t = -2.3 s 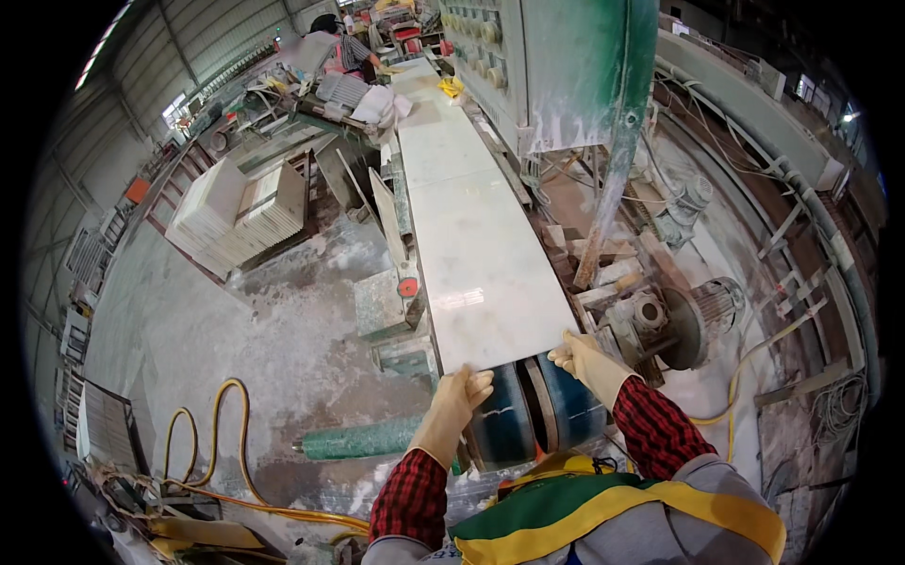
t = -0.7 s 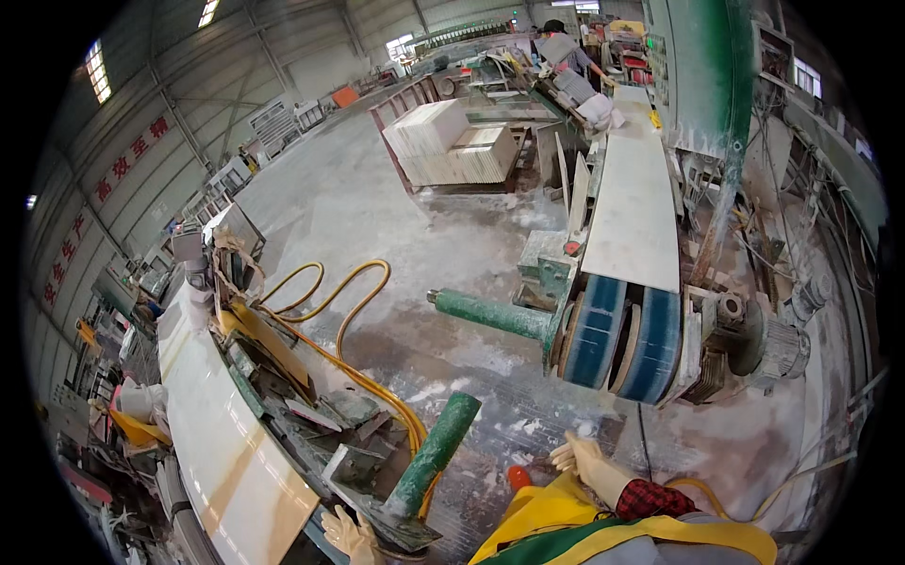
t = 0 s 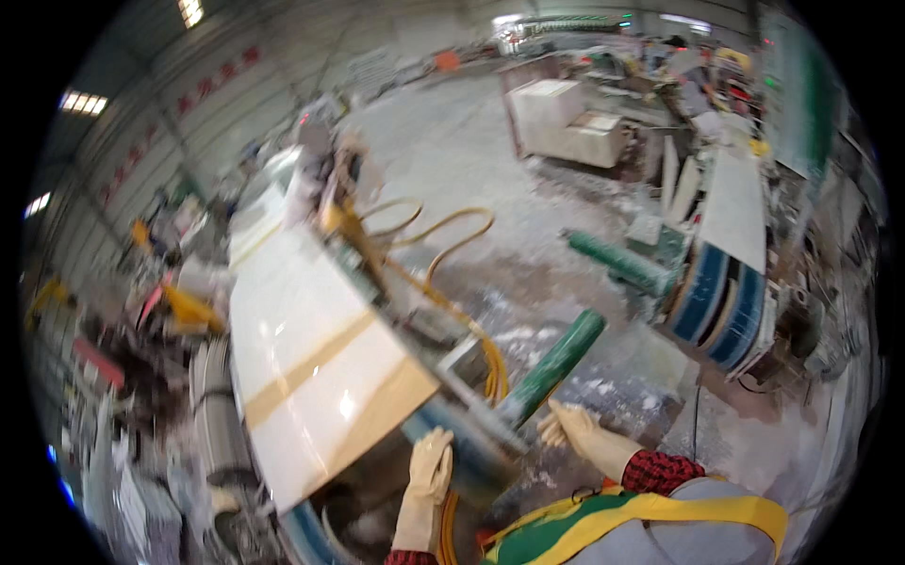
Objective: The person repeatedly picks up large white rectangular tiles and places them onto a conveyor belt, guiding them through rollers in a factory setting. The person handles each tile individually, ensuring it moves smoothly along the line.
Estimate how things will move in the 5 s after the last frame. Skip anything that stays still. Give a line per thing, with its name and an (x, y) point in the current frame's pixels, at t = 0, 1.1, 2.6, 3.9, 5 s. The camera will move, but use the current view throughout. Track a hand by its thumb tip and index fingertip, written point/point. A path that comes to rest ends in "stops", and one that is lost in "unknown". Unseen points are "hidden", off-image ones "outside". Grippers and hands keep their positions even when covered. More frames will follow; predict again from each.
left hand: (447, 452)/(447, 435) (317, 502)/(303, 490) (319, 505)/(306, 493) (321, 509)/(309, 497) (322, 514)/(310, 503)
right hand: (554, 398)/(543, 427) (430, 403)/(424, 387) (430, 404)/(422, 392) (435, 406)/(427, 394) (438, 410)/(431, 400)

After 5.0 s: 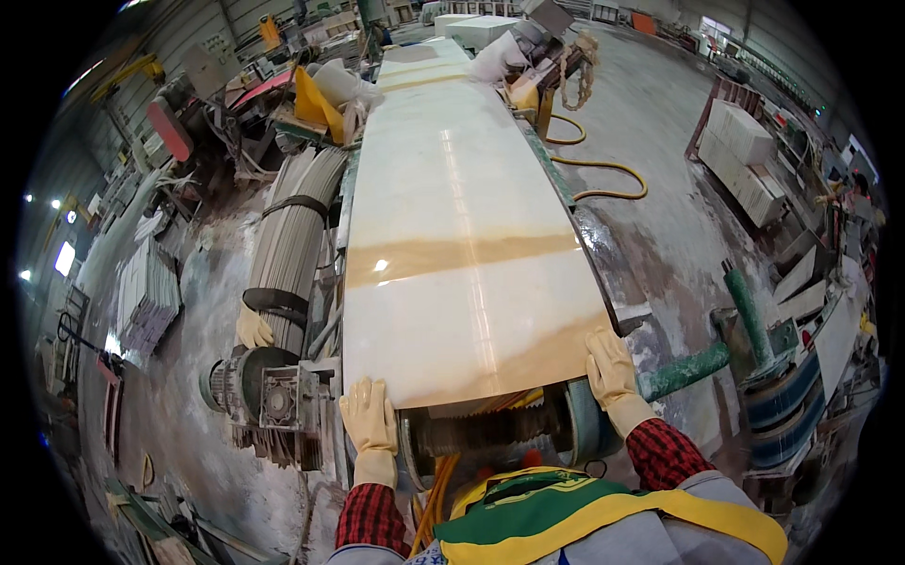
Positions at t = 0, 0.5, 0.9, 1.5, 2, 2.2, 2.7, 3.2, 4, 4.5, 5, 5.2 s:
left hand: (387, 403)/(380, 385) (383, 406)/(376, 385) (384, 409)/(376, 388) (384, 412)/(377, 393) (385, 414)/(377, 394) (386, 415)/(377, 396) (386, 418)/(378, 398) (386, 421)/(378, 402) (388, 427)/(379, 408) (389, 431)/(379, 411) stops
right hand: (592, 356)/(591, 343) (592, 359)/(591, 344) (592, 362)/(592, 347) (594, 365)/(594, 351) (594, 367)/(595, 354) (595, 368)/(595, 355) (595, 371)/(596, 357) (595, 375)/(596, 359) (598, 380)/(598, 363) (598, 383)/(598, 367) stops

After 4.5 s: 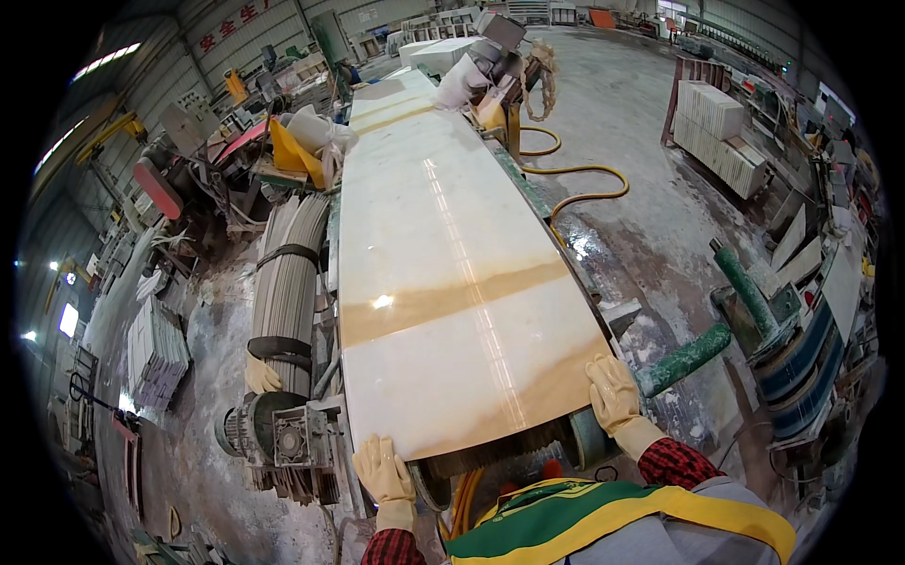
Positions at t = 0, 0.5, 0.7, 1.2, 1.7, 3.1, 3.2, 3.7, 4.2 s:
white tile with tan edge: (474, 374) (474, 374) (474, 374) (474, 374) (474, 374) (486, 441) (496, 460) (530, 471) (573, 482)
left hand: (398, 458)/(387, 440) (398, 460)/(387, 444) (399, 461)/(387, 445) (401, 462)/(388, 446) (402, 466)/(389, 450) (408, 473)/(403, 456) (417, 476)/(413, 455) (429, 382)/(426, 367) (399, 414)/(397, 395)
right hand: (594, 386)/(592, 371) (595, 389)/(594, 373) (595, 392)/(594, 374) (596, 394)/(595, 377) (598, 396)/(597, 379) (512, 427)/(513, 418) (512, 445)/(513, 433) (519, 488)/(515, 478) (534, 493)/(534, 478)

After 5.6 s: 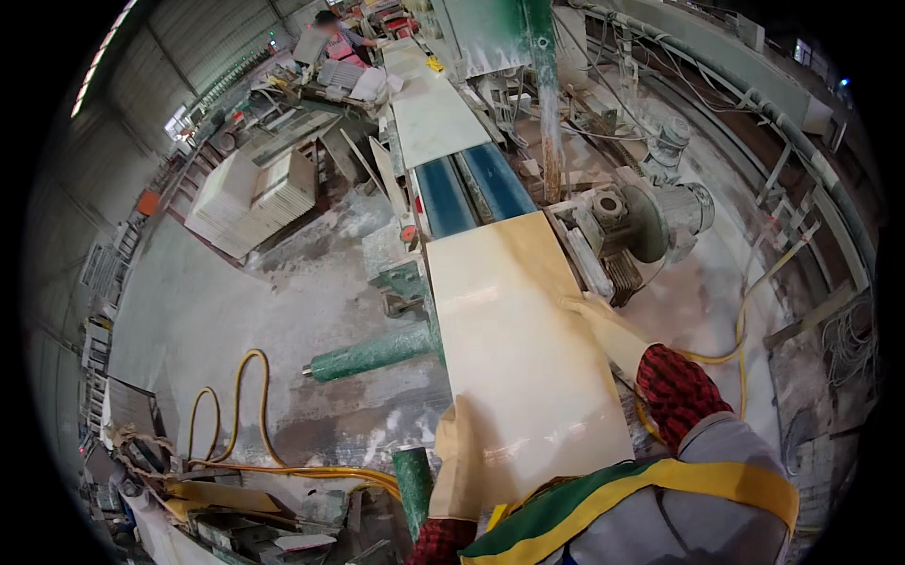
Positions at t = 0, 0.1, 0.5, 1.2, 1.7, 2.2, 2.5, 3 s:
white tile with tan edge: (520, 346) (515, 335) (497, 293) (484, 243) (480, 227) (478, 221) stops
left hand: (462, 398)/(463, 405) (457, 381)/(459, 391) (469, 419)/(474, 428) (473, 360)/(498, 373) (462, 334)/(486, 346) (463, 322)/(483, 331) (463, 314)/(484, 326) (424, 395)/(449, 410)
right hand: (564, 314)/(574, 294) (560, 306)/(567, 283) (594, 365)/(588, 369) (578, 325)/(568, 350) (566, 303)/(552, 327) (561, 285)/(549, 312) (558, 275)/(547, 304) (568, 347)/(558, 358)

